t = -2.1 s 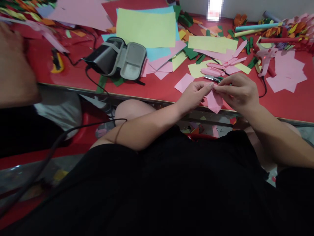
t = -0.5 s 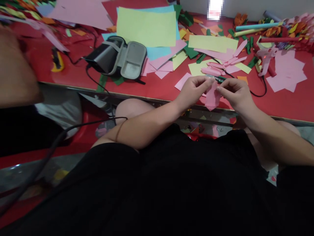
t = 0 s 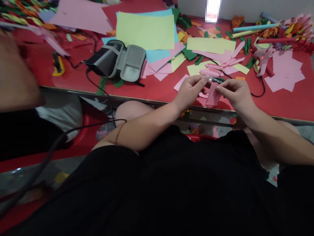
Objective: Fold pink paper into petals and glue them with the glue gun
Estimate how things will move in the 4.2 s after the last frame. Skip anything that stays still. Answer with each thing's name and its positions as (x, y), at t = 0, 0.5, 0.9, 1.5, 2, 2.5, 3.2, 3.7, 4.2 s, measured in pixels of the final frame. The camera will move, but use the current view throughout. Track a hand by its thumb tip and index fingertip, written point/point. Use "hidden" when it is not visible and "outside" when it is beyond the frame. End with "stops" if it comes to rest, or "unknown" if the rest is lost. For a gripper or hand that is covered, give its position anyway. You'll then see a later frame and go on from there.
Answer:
pink paper being folded into a petal: (213, 94) (213, 96) (212, 100) (212, 102) (212, 101) (212, 101) (213, 78) (213, 84) (210, 89)
left hand: (220, 75)/(208, 88) (220, 87)/(211, 92) (222, 93)/(210, 91) (221, 99)/(209, 93) (216, 91)/(212, 95) (214, 92)/(212, 96) (204, 74)/(202, 75) (209, 83)/(207, 87) (205, 87)/(204, 88)
right hand: (211, 85)/(217, 90) (211, 89)/(216, 92) (209, 90)/(213, 94) (208, 94)/(212, 94) (209, 87)/(214, 90) (210, 90)/(213, 92) (213, 84)/(216, 85) (213, 84)/(216, 83) (216, 87)/(214, 86)

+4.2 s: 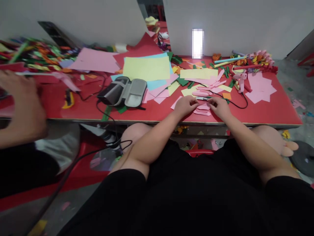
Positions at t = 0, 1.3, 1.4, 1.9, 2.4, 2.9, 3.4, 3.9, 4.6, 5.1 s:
left hand: (199, 105)/(198, 106) (197, 106)/(198, 108) (197, 107)/(197, 108) (195, 108)/(197, 110) (196, 111)/(197, 110) (201, 111)/(201, 112) (200, 110)/(200, 111) (201, 109)/(202, 110) (202, 110)/(204, 112) (197, 113)/(202, 113)
right hand: (208, 105)/(206, 103) (209, 107)/(206, 110) (209, 109)/(206, 110) (209, 109)/(205, 111) (210, 112)/(207, 110) (209, 111)/(207, 112) (209, 110)/(207, 112) (208, 110)/(206, 110) (207, 110)/(204, 113) (211, 111)/(207, 112)

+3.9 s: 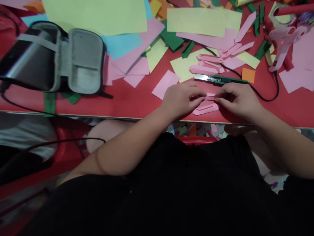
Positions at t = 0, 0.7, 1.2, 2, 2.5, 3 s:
pink paper being folded into a petal: (210, 97) (209, 98) (209, 97) (211, 94) (213, 84) (210, 89)
left hand: (204, 96)/(205, 96) (205, 100)/(208, 100) (197, 103)/(205, 101) (202, 94)/(199, 94) (209, 83)/(205, 79) (215, 90)/(209, 80)
right hand: (214, 99)/(212, 98) (213, 99)/(208, 100) (220, 102)/(213, 100) (213, 97)/(210, 90) (207, 91)/(215, 91) (205, 97)/(213, 103)

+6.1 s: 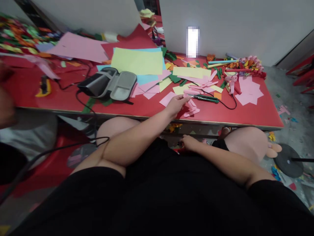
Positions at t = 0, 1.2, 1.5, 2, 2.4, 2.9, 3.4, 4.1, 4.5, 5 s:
pink paper being folded into a petal: (189, 99) (191, 105) (189, 97) (194, 102) (193, 105) (213, 92) hidden hidden hidden hidden
folded pink paper petal: (191, 113) (191, 113) (191, 113) (191, 113) (191, 113) (191, 113) (190, 112) (199, 96) stops
small pink paper square: (167, 99) (167, 99) (167, 99) (167, 99) (167, 99) (167, 99) (167, 99) (167, 99) (172, 98) (187, 106)
left hand: (194, 96)/(188, 101) (195, 102)/(191, 105) (193, 94)/(189, 99) (194, 98)/(191, 100) (195, 100)/(187, 107) (195, 115)/(193, 107) (191, 113)/(191, 112) (172, 103)/(164, 95) (174, 101)/(170, 100) (191, 107)/(188, 109)
right hand: (184, 146)/(180, 147) (221, 143)/(222, 140) (218, 132)/(218, 130) (193, 108)/(197, 109) (192, 108)/(199, 113) (214, 94)/(215, 94) (193, 115)/(194, 113) (205, 96)/(206, 86) (200, 116)/(199, 115) (189, 108)/(193, 106)

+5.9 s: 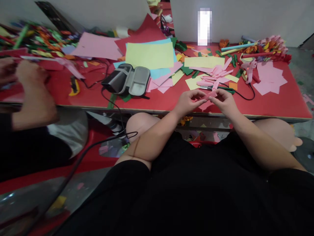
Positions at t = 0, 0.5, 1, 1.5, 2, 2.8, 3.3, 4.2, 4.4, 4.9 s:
left hand: (209, 100)/(206, 99) (210, 106)/(206, 106) (209, 106)/(204, 109) (209, 107)/(205, 110) (209, 108)/(202, 111) (207, 93)/(202, 99) (207, 94)/(203, 101) (211, 96)/(202, 103) (211, 96)/(204, 104) (208, 93)/(204, 102)
right hand: (206, 98)/(209, 97) (206, 97)/(211, 98) (207, 96)/(212, 98) (207, 96)/(212, 99) (209, 96)/(212, 98) (210, 92)/(214, 96) (210, 91)/(215, 94) (205, 98)/(211, 98) (205, 98)/(209, 97) (210, 95)/(211, 89)

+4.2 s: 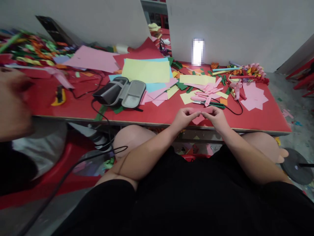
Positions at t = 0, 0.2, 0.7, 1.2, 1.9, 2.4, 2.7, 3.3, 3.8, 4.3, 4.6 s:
small pink paper square: (199, 115) (199, 116) (200, 113) (200, 117) (200, 115) (200, 119) (199, 118) (202, 121) (199, 122) stops
left hand: (203, 111)/(196, 117) (203, 112)/(197, 118) (201, 108)/(197, 116) (198, 117)/(202, 117) (199, 114)/(198, 110) (200, 112)/(197, 112) (202, 111)/(198, 116) (201, 110)/(200, 117) (200, 109)/(196, 118) (201, 110)/(196, 121) (202, 109)/(200, 118)
right hand: (198, 113)/(204, 113) (198, 113)/(202, 112) (203, 110)/(204, 104) (199, 114)/(202, 116) (198, 113)/(203, 117) (198, 116)/(204, 114) (198, 115)/(204, 114) (201, 113)/(203, 113) (201, 115)/(196, 114) (199, 116)/(196, 116) (199, 113)/(202, 115)

